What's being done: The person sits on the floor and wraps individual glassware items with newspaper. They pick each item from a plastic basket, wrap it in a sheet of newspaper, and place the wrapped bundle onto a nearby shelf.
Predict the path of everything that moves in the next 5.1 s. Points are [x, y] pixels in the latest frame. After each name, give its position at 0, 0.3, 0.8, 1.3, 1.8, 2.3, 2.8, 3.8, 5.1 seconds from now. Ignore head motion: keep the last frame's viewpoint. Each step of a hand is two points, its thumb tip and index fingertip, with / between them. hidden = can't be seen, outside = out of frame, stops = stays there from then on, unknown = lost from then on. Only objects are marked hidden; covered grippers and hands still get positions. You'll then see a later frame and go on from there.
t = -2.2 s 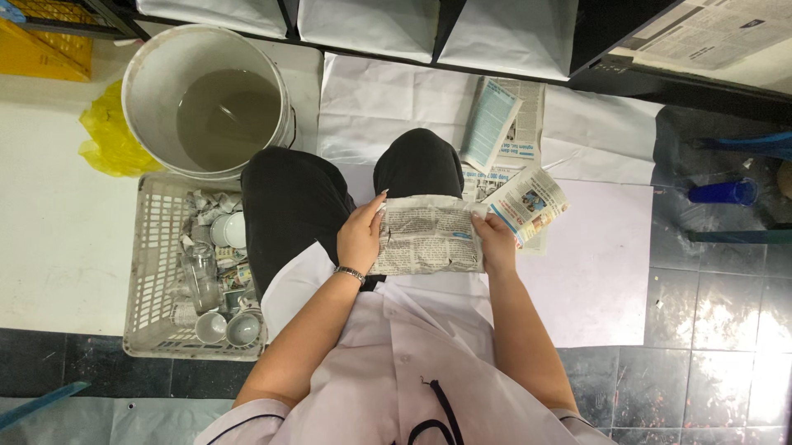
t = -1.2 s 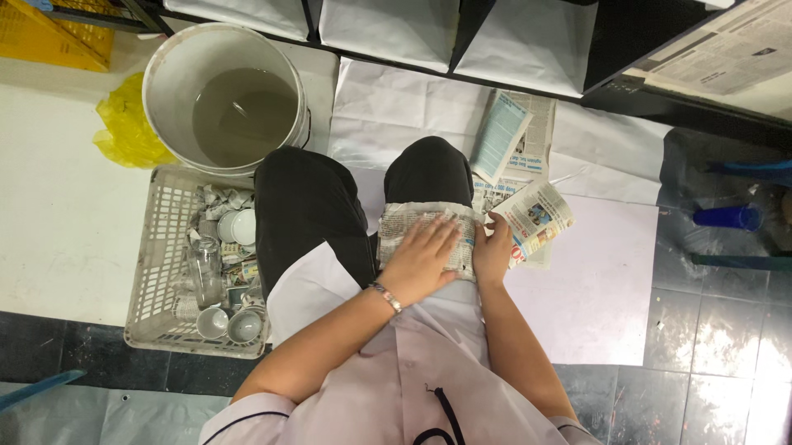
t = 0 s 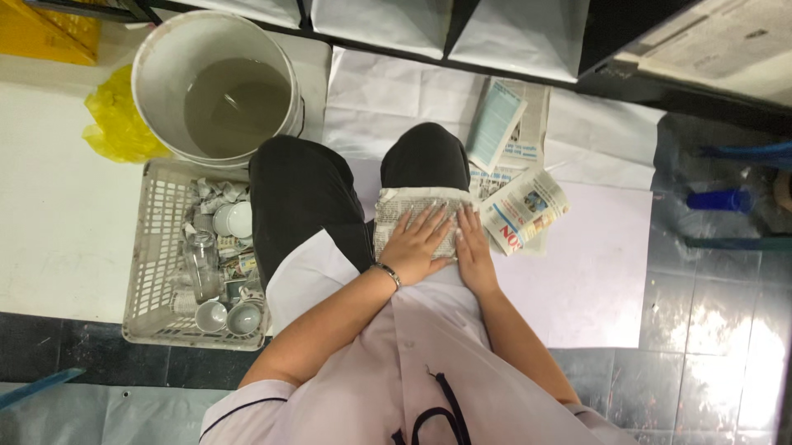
creased newspaper sheet: [423, 224] [432, 226] [448, 213] [447, 205] [445, 202] [445, 205] [451, 210] [439, 228] [438, 216]
left hand: [449, 262]/[449, 220] [442, 266]/[452, 223] [437, 248]/[455, 223] [435, 241]/[442, 215] [436, 240]/[440, 214] [434, 241]/[441, 213] [430, 242]/[443, 215] [408, 256]/[436, 241] [416, 230]/[401, 239]
right hand: [459, 236]/[462, 211] [473, 237]/[476, 226] [491, 252]/[497, 247] [466, 275]/[487, 265] [457, 275]/[469, 254] [452, 264]/[453, 261] [461, 269]/[451, 286] [475, 253]/[453, 236] [461, 245]/[460, 243]

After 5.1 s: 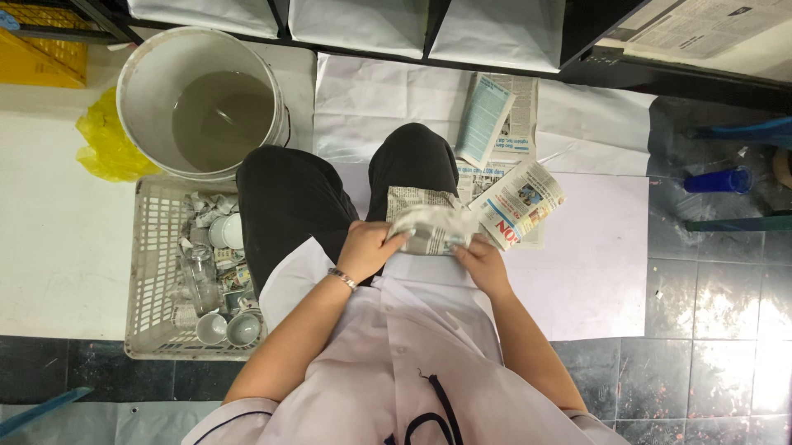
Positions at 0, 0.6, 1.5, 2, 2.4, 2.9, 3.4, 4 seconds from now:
creased newspaper sheet: [429, 222] [426, 223] [429, 210] [429, 218] [438, 225] [431, 50] outside outside
left hand: [407, 238]/[393, 247] [399, 212]/[388, 221] [426, 234]/[422, 194] [419, 245]/[382, 193] [406, 230]/[399, 223] [356, 219]/[373, 210] [368, 242]/[381, 237] [370, 240]/[381, 236]
right hand: [454, 249]/[454, 247] [452, 216]/[453, 230] [403, 235]/[403, 206] [451, 217]/[475, 192] [464, 229]/[464, 213] [462, 91]/[472, 95] outside outside

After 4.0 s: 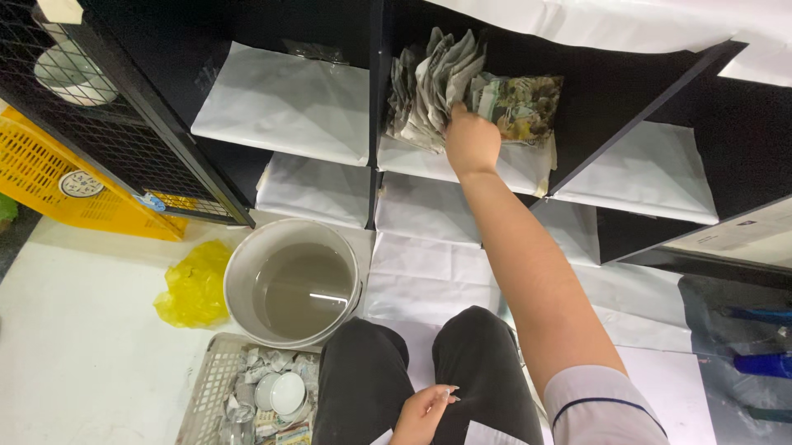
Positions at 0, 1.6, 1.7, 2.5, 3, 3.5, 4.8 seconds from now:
newspaper-wrapped bundle: hidden hidden hidden [316, 378] [310, 377] [308, 378] [469, 372]
white ceramic bowl: [285, 392] [285, 392] [285, 392] [281, 410] [273, 409] stops
left hand: [446, 394]/[454, 389] [284, 417]/[292, 413] [295, 411]/[300, 408] [309, 377]/[299, 367] [308, 376]/[309, 377] [311, 377]/[305, 384] [446, 370]/[455, 357]

